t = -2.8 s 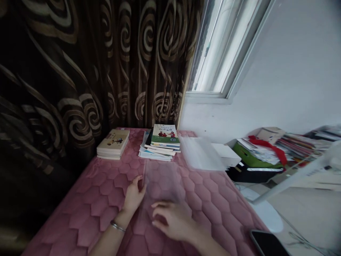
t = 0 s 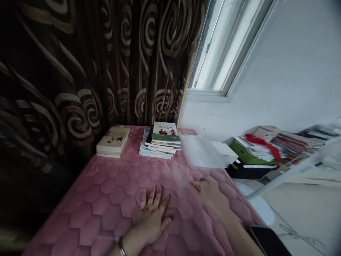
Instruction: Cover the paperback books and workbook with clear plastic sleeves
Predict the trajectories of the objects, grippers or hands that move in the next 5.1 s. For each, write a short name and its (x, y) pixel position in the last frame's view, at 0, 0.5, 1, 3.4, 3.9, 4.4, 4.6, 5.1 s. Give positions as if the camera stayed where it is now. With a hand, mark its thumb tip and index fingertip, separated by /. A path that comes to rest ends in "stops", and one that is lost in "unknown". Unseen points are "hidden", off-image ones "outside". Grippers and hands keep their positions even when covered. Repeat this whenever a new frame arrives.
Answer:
green and white paperback book: (166, 132) (166, 132) (166, 132) (179, 198) (177, 199) (175, 189) stops
left hand: (169, 220)/(169, 196) (170, 221)/(170, 196) (169, 222)/(169, 196) (151, 192)/(153, 185) (156, 212)/(158, 189) (158, 204)/(157, 183) (157, 206)/(157, 183) (156, 210)/(157, 184)

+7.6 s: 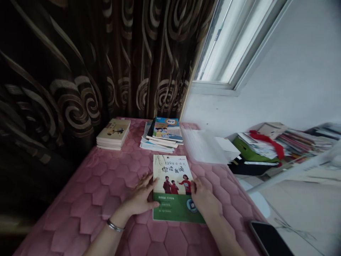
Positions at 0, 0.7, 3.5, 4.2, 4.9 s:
clear plastic book sleeve: (151, 188) (151, 188) (165, 166) (162, 164) (162, 164)
green and white paperback book: (175, 187) (175, 186) hidden (162, 200) (162, 200)

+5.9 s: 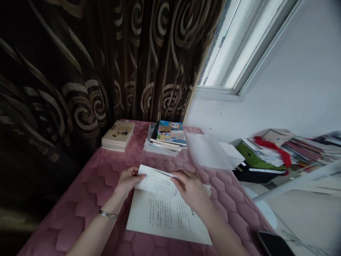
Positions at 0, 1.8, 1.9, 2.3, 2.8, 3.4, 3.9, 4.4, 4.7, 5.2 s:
clear plastic book sleeve: (166, 162) (170, 165) (170, 166) (171, 171) (169, 169) (167, 167) (165, 162) stops
left hand: (146, 176)/(141, 173) (149, 149)/(146, 150) unknown
right hand: (174, 178)/(171, 175) (147, 188)/(147, 172) (147, 187)/(147, 171) (146, 187)/(145, 175) (145, 187)/(145, 177) (153, 187)/(151, 180) (191, 171)/(194, 169) (192, 172)/(194, 172) (193, 171)/(195, 178) (194, 171)/(193, 177)

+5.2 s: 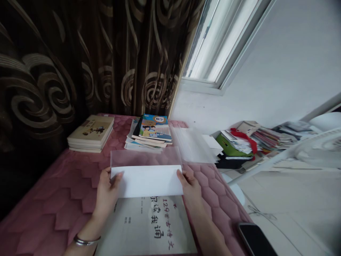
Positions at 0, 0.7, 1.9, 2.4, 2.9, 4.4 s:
right hand: (178, 171)/(177, 178) (177, 176)/(180, 168) (181, 171)/(180, 176) (184, 171)/(181, 174) (184, 173)/(183, 173) unknown

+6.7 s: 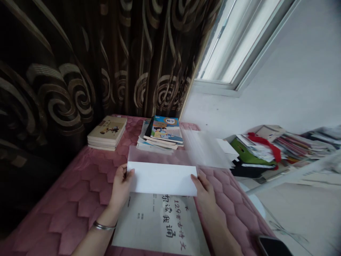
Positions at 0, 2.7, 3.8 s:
green and white paperback book: (160, 210) (160, 203) (160, 202)

